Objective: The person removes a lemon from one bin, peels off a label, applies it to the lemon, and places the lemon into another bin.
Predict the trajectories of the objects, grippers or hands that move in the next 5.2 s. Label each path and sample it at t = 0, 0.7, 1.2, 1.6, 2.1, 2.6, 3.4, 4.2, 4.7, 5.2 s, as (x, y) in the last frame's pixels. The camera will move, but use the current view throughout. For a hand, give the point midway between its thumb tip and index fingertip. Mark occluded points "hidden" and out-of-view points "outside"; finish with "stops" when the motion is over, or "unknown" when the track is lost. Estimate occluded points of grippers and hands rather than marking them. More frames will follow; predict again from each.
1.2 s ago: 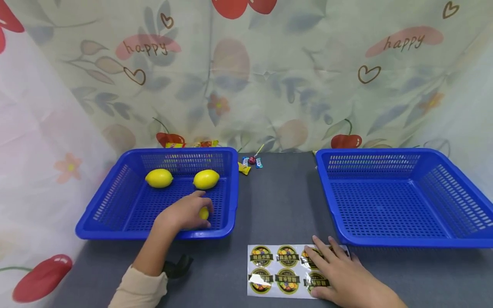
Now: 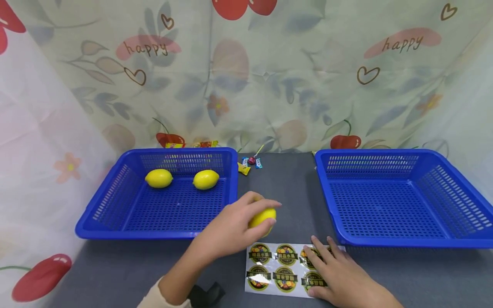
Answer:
yellow lemon: (263, 221) (282, 219) stops
round black and gold label: (260, 254) (260, 254) (260, 254) (260, 254) (260, 254) (265, 256) (268, 248) (283, 215) stops
left hand: (276, 209) (290, 215) (289, 213) (279, 214) (263, 254) (265, 253) (272, 240) (283, 203) stops

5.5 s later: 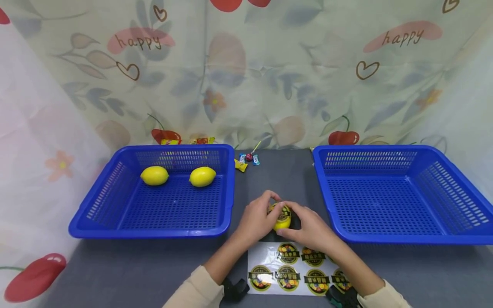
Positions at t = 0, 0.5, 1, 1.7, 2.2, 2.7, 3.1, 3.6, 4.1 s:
yellow lemon: (281, 218) (281, 218) (283, 217) (282, 221) (281, 219) (279, 229) (303, 180) (335, 171) (334, 181)
round black and gold label: (283, 212) (283, 211) (284, 211) (281, 214) (280, 212) (277, 226) (304, 177) (336, 167) (332, 176)
left hand: (280, 200) (277, 202) (277, 205) (275, 209) (274, 208) (272, 209) (274, 213) stops
right hand: (279, 214) (280, 213) (281, 213) (284, 204) (281, 205) (275, 222) (297, 179) (329, 170) (325, 179)

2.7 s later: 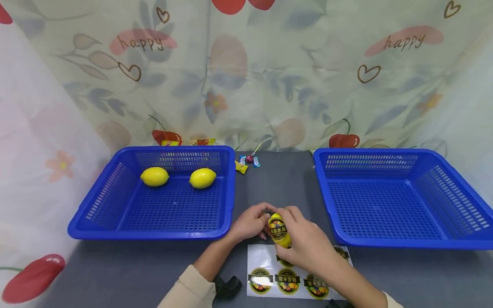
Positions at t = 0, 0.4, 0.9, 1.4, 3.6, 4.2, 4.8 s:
yellow lemon: (280, 231) (304, 183) (336, 173) (334, 183) stops
yellow lemon: (203, 178) (203, 178) (203, 178) (203, 178) (203, 178) (192, 192) (201, 193)
round black and gold label: (277, 228) (304, 180) (337, 170) (333, 178) stops
left hand: (273, 211) (274, 215) (274, 216) (274, 216) (214, 168) (205, 192) (212, 196)
right hand: (275, 225) (298, 182) (329, 173) (326, 182) (306, 264) stops

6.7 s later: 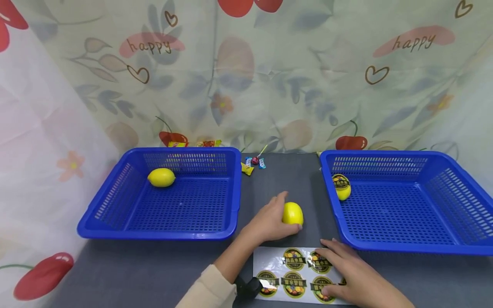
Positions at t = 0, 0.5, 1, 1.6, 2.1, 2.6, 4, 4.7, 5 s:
round black and gold label: (293, 259) (293, 259) (294, 259) (288, 223) (287, 215) stops
left hand: (291, 207) (289, 254) (290, 252) (284, 215) (282, 205) (282, 207) stops

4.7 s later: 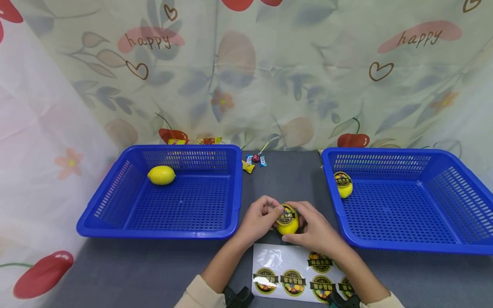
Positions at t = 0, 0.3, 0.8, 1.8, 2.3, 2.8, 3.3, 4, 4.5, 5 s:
yellow lemon: (288, 220) (287, 220) (287, 221) (289, 220) (288, 223) (288, 223) (288, 222) (286, 219) (289, 222) (332, 198)
round black and gold label: (286, 215) (286, 216) (286, 215) (288, 216) (289, 220) (288, 220) (287, 218) (286, 213) (291, 220) (341, 198)
right hand: (282, 217) (282, 218) (282, 218) (284, 217) (284, 210) (286, 209) (290, 208) (291, 204) (282, 218) (325, 195)

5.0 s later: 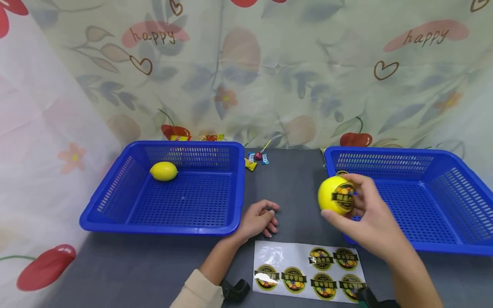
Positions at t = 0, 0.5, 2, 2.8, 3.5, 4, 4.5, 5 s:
yellow lemon: (336, 196) (359, 204) (355, 211) (386, 216) stops
yellow lemon: (163, 171) (163, 171) (163, 171) hidden hidden (157, 185) (169, 178) (198, 175)
round black and gold label: (344, 197) (362, 202) (358, 207) hidden hidden hidden hidden hidden
left hand: (276, 208) (277, 210) (285, 220) (206, 165) (175, 174) (170, 184) (185, 180) (209, 182)
right hand: (328, 193) (353, 202) (351, 205) (328, 272) (334, 276) stops

